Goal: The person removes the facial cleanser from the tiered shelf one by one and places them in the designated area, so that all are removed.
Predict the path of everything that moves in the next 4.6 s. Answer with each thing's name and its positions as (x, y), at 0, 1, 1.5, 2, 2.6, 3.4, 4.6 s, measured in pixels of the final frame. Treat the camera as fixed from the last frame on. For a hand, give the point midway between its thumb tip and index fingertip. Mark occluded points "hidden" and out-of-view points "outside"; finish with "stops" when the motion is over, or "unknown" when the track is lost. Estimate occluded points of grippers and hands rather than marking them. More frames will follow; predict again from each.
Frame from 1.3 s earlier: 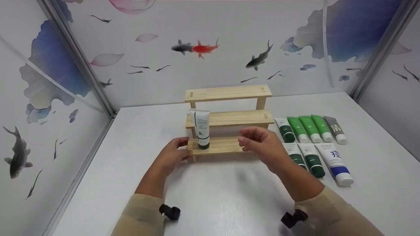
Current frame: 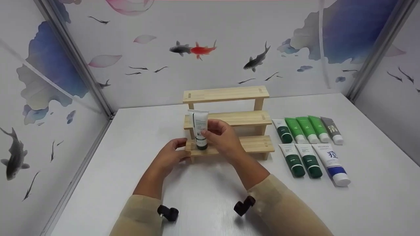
white cleanser tube with green cross lines and dark green cap: (200, 130) (231, 128) (275, 131) (321, 131) (353, 137) (354, 156) (352, 164)
right hand: (205, 128) (237, 125) (279, 127) (327, 128) (355, 133) (361, 148) (357, 155)

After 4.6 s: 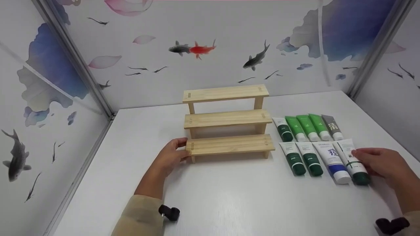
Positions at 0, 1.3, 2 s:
right hand: (358, 152) (348, 136) (293, 131)

